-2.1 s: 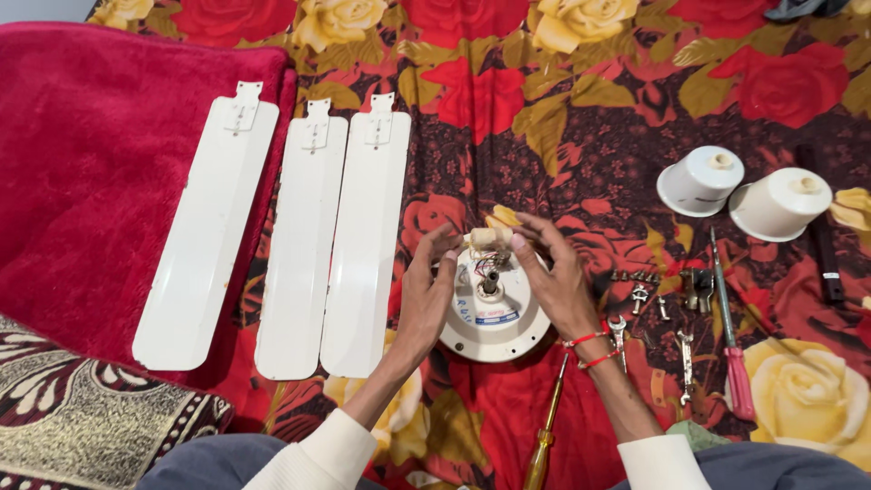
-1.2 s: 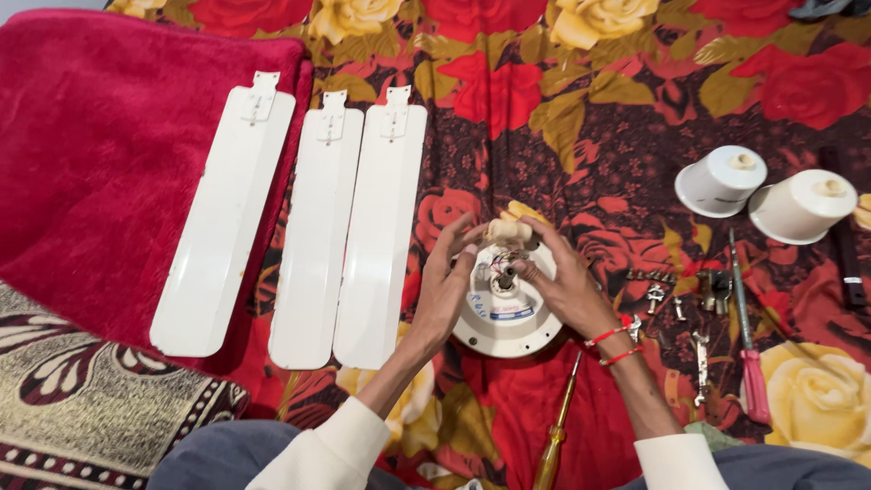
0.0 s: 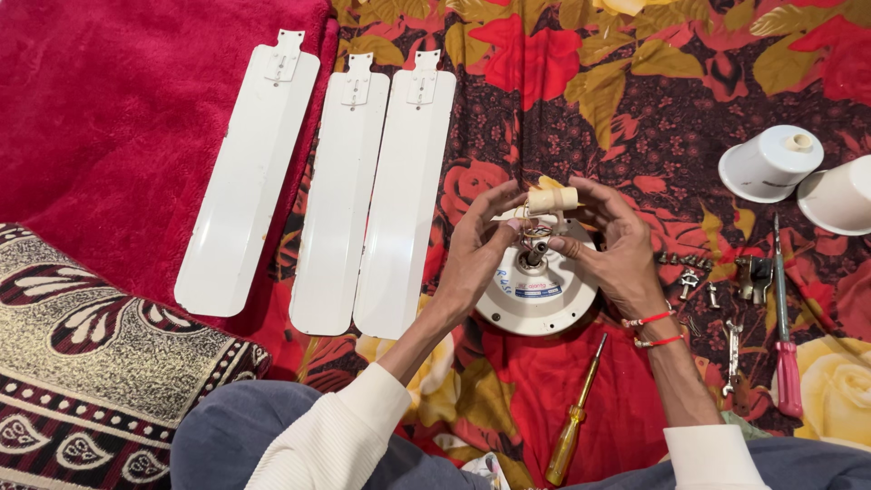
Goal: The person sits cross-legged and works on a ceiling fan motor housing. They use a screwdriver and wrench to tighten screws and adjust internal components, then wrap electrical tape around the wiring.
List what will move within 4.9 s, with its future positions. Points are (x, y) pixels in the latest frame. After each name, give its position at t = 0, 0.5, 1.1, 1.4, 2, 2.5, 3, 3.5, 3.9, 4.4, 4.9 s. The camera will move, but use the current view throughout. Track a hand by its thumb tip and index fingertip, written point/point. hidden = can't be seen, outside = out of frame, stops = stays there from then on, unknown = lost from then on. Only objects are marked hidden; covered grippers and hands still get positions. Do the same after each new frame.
cream cylindrical capacitor with wires: (553, 199) (553, 198) (561, 207) (565, 207) (575, 213) (569, 205) (568, 202) (584, 204) (567, 216) (555, 228) (544, 239)
left hand: (513, 221)/(513, 180) (511, 218)/(515, 180) (521, 223)/(523, 183) (527, 223)/(525, 184) (535, 228)/(545, 204) (526, 219)/(539, 205) (526, 215)/(534, 193) (523, 225)/(527, 199) (524, 239)/(527, 204) (519, 229)/(531, 207) (516, 232)/(529, 224)
right hand: (548, 244)/(571, 180) (549, 242)/(572, 179) (580, 215)/(576, 187) (587, 211)/(577, 192) (596, 223)/(586, 193) (580, 217)/(575, 194) (582, 210)/(579, 192) (593, 217)/(597, 194) (572, 238)/(579, 204) (559, 257)/(567, 231) (549, 275)/(547, 256)

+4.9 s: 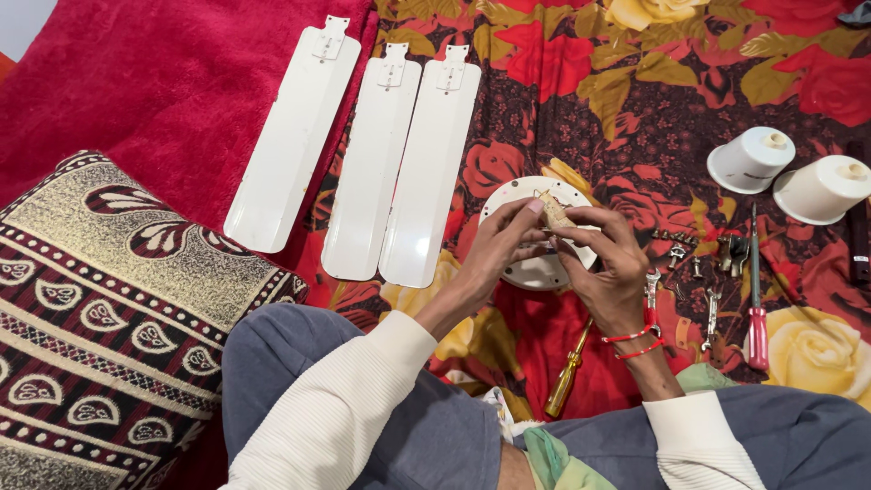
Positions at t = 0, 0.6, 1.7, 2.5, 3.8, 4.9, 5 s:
cream cylindrical capacitor with wires: (555, 214) (532, 221) (567, 221) (595, 179) (534, 171) (522, 181) (522, 185)
left hand: (531, 206)/(540, 205) (538, 218)/(531, 204) (540, 211)/(536, 204) (540, 211)/(541, 183) (521, 177)/(524, 172) (527, 195)/(525, 187) (530, 202)/(524, 186)
right hand: (558, 244)/(558, 225) (559, 265)/(543, 248) (561, 238)/(575, 208) (598, 189)/(592, 184) (557, 202)/(584, 160) (565, 201)/(577, 172) (564, 200)/(574, 174)

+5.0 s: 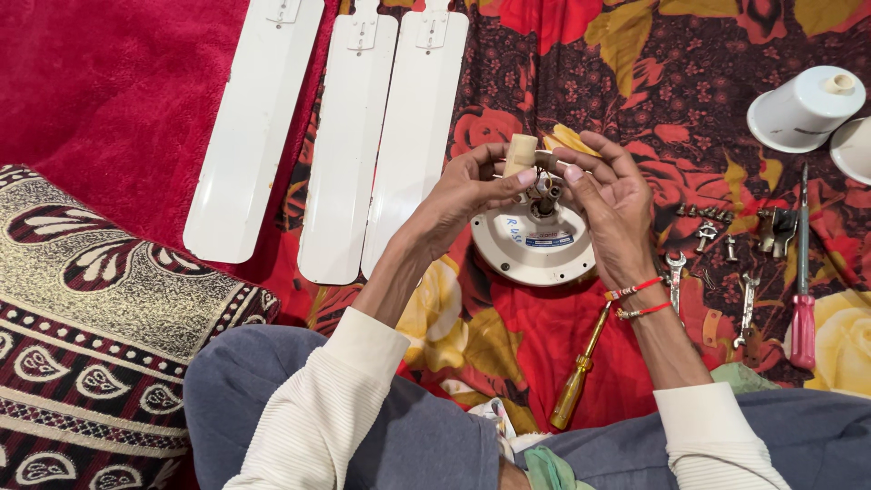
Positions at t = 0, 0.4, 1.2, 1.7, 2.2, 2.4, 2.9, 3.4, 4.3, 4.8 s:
cream cylindrical capacitor with wires: (520, 155) (529, 169) (514, 149) (511, 157) (512, 152) (514, 148) (536, 146) (550, 168) (547, 201) (552, 204)
round white fan motor housing: (539, 223) (539, 223) (535, 221) (537, 221) (536, 221) (534, 221) (536, 221) (539, 217) (538, 206) (540, 204)
left hand: (530, 177)/(524, 154) (536, 199)/(531, 158) (507, 150)/(520, 155) (506, 155)/(518, 162) (509, 152)/(510, 141) (511, 153)/(508, 133) (530, 164)/(530, 129) (538, 186)/(548, 146) (528, 214)/(558, 180) (532, 199)/(530, 165)
right hand: (571, 170)/(583, 135) (569, 171)/(566, 148) (566, 171)/(561, 151) (564, 173)/(564, 149) (559, 176)/(558, 146) (560, 176)/(560, 147) (571, 168)/(568, 139) (570, 180)/(573, 144) (564, 210)/(581, 158) (561, 213)/(581, 160)

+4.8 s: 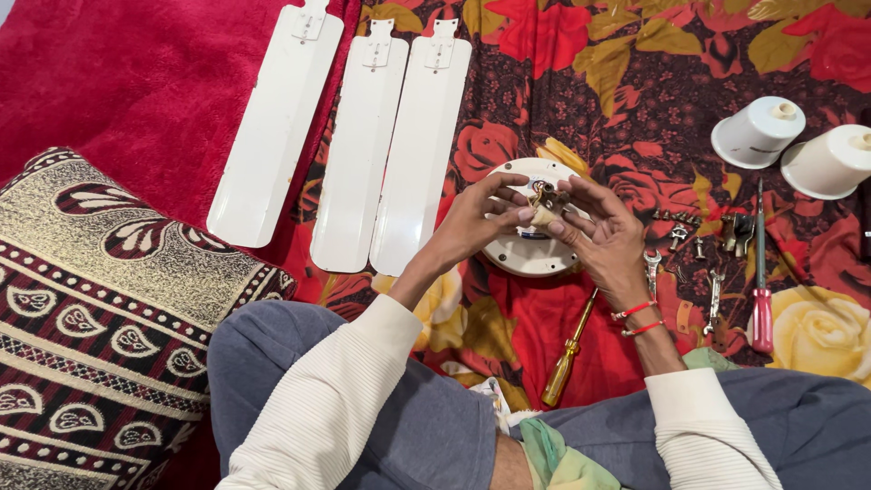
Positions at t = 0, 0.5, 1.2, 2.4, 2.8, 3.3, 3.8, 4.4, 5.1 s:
cream cylindrical capacitor with wires: (546, 218) (550, 219) (542, 214) (542, 218) (541, 218) (540, 217) (536, 215) (535, 215) (528, 207)
left hand: (528, 213)/(526, 183) (525, 199)/(531, 184) (517, 183)/(532, 180) (530, 194)/(537, 180) (529, 190)/(530, 176) (529, 189)/(535, 184) (524, 187)/(534, 181) (549, 225)/(542, 181) (545, 223)/(515, 179)
right hand: (554, 226)/(572, 179) (547, 243)/(570, 190) (538, 230)/(565, 184) stops

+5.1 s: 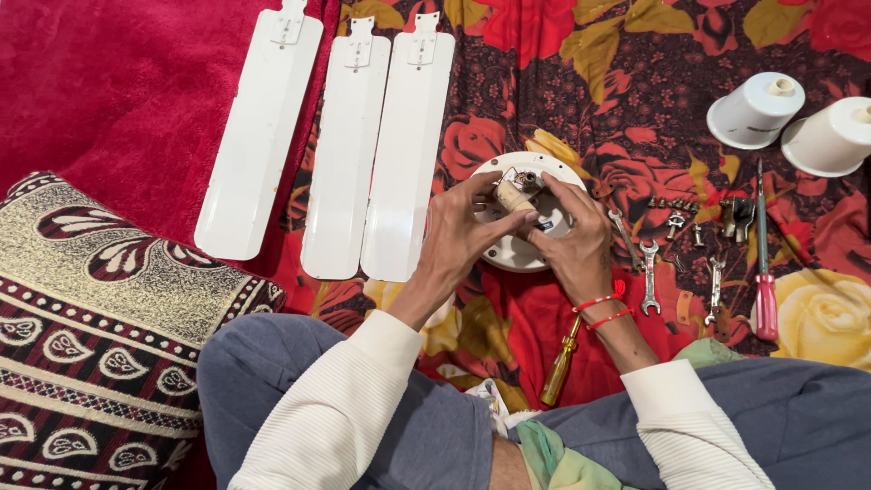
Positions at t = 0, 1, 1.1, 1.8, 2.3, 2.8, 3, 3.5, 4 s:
right hand: (520, 224)/(545, 175) (663, 259)/(665, 251) (664, 258)/(666, 250) (675, 214)/(669, 207) (630, 213)/(608, 223) (617, 219)/(595, 210) (624, 218)/(602, 209) (618, 202)/(617, 180) (592, 206)/(581, 207)

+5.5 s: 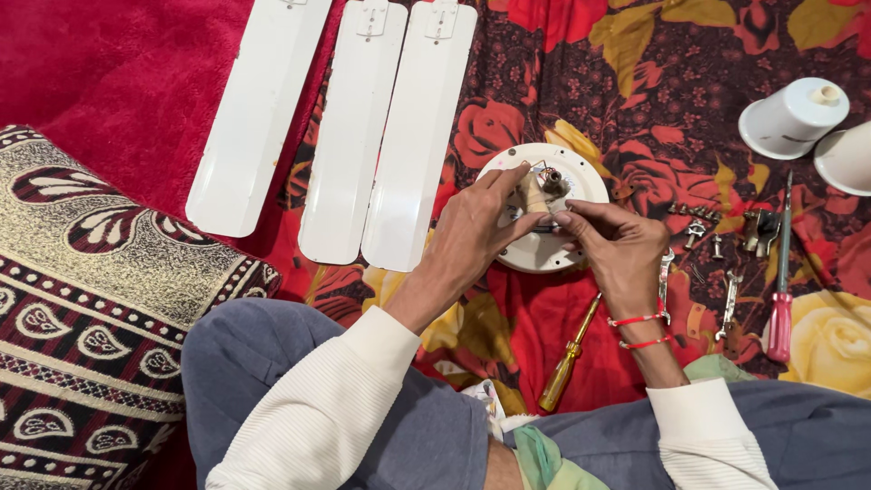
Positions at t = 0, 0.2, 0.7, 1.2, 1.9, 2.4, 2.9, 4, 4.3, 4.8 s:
right hand: (565, 214)/(569, 203) (563, 211)/(562, 200) (563, 217)/(564, 198) (561, 224)/(560, 207) (558, 214)/(584, 204) (555, 211)/(584, 204) (557, 210)/(588, 211) (557, 213)/(593, 219) stops

